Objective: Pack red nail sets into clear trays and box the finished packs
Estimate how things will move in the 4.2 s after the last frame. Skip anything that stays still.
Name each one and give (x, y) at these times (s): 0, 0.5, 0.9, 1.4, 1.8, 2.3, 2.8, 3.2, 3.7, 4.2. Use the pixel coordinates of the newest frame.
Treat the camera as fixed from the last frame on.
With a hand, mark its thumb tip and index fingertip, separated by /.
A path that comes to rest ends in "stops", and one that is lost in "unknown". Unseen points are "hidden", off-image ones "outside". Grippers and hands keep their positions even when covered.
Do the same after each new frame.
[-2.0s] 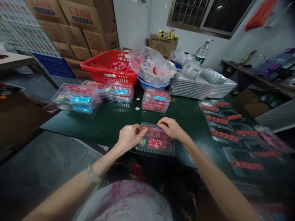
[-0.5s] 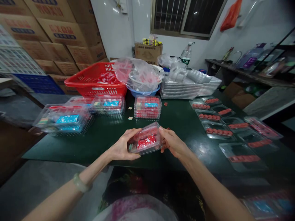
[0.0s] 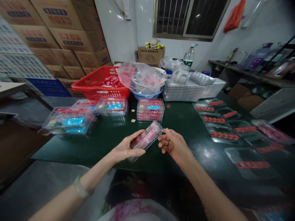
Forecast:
clear pack with red nail set: (146, 139) (149, 143) (151, 144) (152, 142) (153, 141) (153, 141) (151, 142) (134, 128) (128, 127) (127, 135)
clear tray with red patterned card: hidden hidden hidden (155, 152) (155, 151) (156, 150) (155, 151) (154, 144) (156, 144) (157, 144)
left hand: (145, 151)/(145, 131) (150, 155)/(149, 135) (151, 154)/(151, 136) (152, 153)/(150, 134) (151, 151)/(150, 133) (151, 157)/(150, 134) (149, 151)/(149, 133) (132, 136)/(137, 130) (121, 136)/(131, 134) (125, 147)/(125, 131)
right hand: (164, 131)/(161, 134) (158, 144)/(159, 147) (162, 145)/(162, 150) (164, 147)/(164, 151) (164, 147)/(164, 151) (166, 148)/(166, 151) (166, 150)/(167, 153) (167, 147)/(168, 151) (169, 147)/(169, 149) (172, 148)/(173, 140)

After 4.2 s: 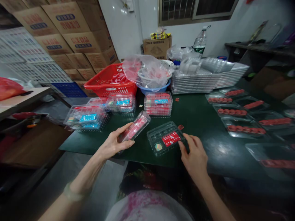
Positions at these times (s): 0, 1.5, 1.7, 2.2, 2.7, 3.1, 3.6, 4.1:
clear pack with red nail set: (135, 129) (130, 131) (130, 129) (128, 131) stops
clear tray with red patterned card: (165, 138) (162, 141) (159, 142) (160, 143) (160, 143) (178, 143) (179, 146) (168, 141)
clear lid with row of red nails: (274, 162) (274, 162) (274, 162) (274, 162) (274, 162) (238, 166) (260, 190) (189, 173)
left hand: (132, 141)/(133, 125) (129, 142)/(131, 125) (129, 137)/(131, 122) (137, 142)/(139, 133) (143, 152)/(146, 145) (167, 155)/(173, 149) (170, 160)/(174, 148) (165, 164)/(174, 156)
right hand: (181, 142)/(183, 134) (166, 150)/(165, 143) (171, 150)/(169, 139) (241, 163)/(242, 155) unknown

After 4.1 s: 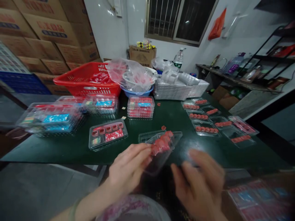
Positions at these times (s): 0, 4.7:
clear lid with row of red nails: (161, 149) (105, 143)
left hand: (145, 158)/(153, 150) (86, 142)/(86, 144)
right hand: (177, 169)/(180, 160) (162, 132)/(157, 128)

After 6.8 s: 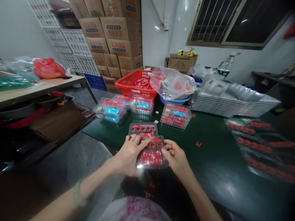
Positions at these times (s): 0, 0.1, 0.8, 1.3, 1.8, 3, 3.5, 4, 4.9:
clear pack with red nail set: (143, 130) (143, 131) (143, 140) (142, 139) (143, 139) hidden hidden hidden (159, 141)
clear tray with red patterned card: (151, 153) (146, 141) (143, 132) (143, 131) (144, 132) (161, 138) stops
clear lid with row of red nails: (152, 147) (146, 136) (143, 128) (143, 127) (144, 128) (161, 134) stops
stack of finished nail packs: (176, 116) (176, 116) (176, 116) (176, 116) (176, 116) (176, 116) (176, 116) (175, 113) (216, 140)
left hand: (142, 168)/(152, 138) (139, 154)/(147, 129) (137, 127)/(133, 124) (136, 127)/(134, 128) (139, 127)/(136, 129) (179, 120)/(187, 104) (179, 107)/(175, 101) (172, 102)/(171, 107) (216, 129)/(214, 127)
right hand: (164, 149)/(164, 142) (159, 138)/(160, 133) (153, 127)/(156, 128) (151, 126)/(155, 129) (152, 126)/(155, 129) (194, 142)/(190, 138) (199, 127)/(197, 123) (195, 111)/(186, 114) unknown

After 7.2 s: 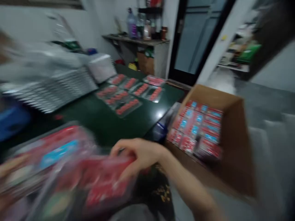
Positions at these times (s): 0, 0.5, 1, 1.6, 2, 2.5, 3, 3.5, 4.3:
clear tray with red patterned card: (90, 187) (59, 142) (67, 148) (70, 146) (71, 147) (66, 147) (59, 139) (66, 147) (61, 164)
clear lid with row of red nails: (91, 175) (58, 134) (66, 141) (70, 139) (71, 141) (67, 141) (59, 133) (65, 141) (60, 156)
right hand: (122, 188)/(113, 162) (43, 141)/(33, 135) (46, 146)/(66, 135) (58, 140)/(69, 135) (55, 140)/(63, 137) (55, 130)/(65, 123) (79, 163)/(84, 128) (82, 156)/(94, 132) (62, 185)/(84, 168)

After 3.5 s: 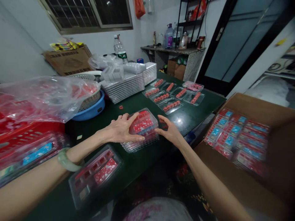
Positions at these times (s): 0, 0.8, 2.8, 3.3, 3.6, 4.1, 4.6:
clear tray with red patterned card: (140, 123) (142, 132) (153, 139) (227, 130) (253, 134) (265, 144) (263, 164)
clear lid with row of red nails: (138, 120) (140, 127) hidden hidden hidden (265, 141) (262, 160)
stack of finished nail packs: (141, 134) (143, 139) (167, 145) (231, 136) (263, 145) (273, 152) (262, 168)
left hand: (141, 138)/(139, 115) (144, 130)/(142, 133) unknown
right hand: (156, 130)/(158, 116) (156, 141)/(155, 138) (188, 172)/(178, 139) (251, 164)/(236, 137) (282, 158)/(276, 144) (291, 167)/(291, 162) (269, 176)/(271, 175)

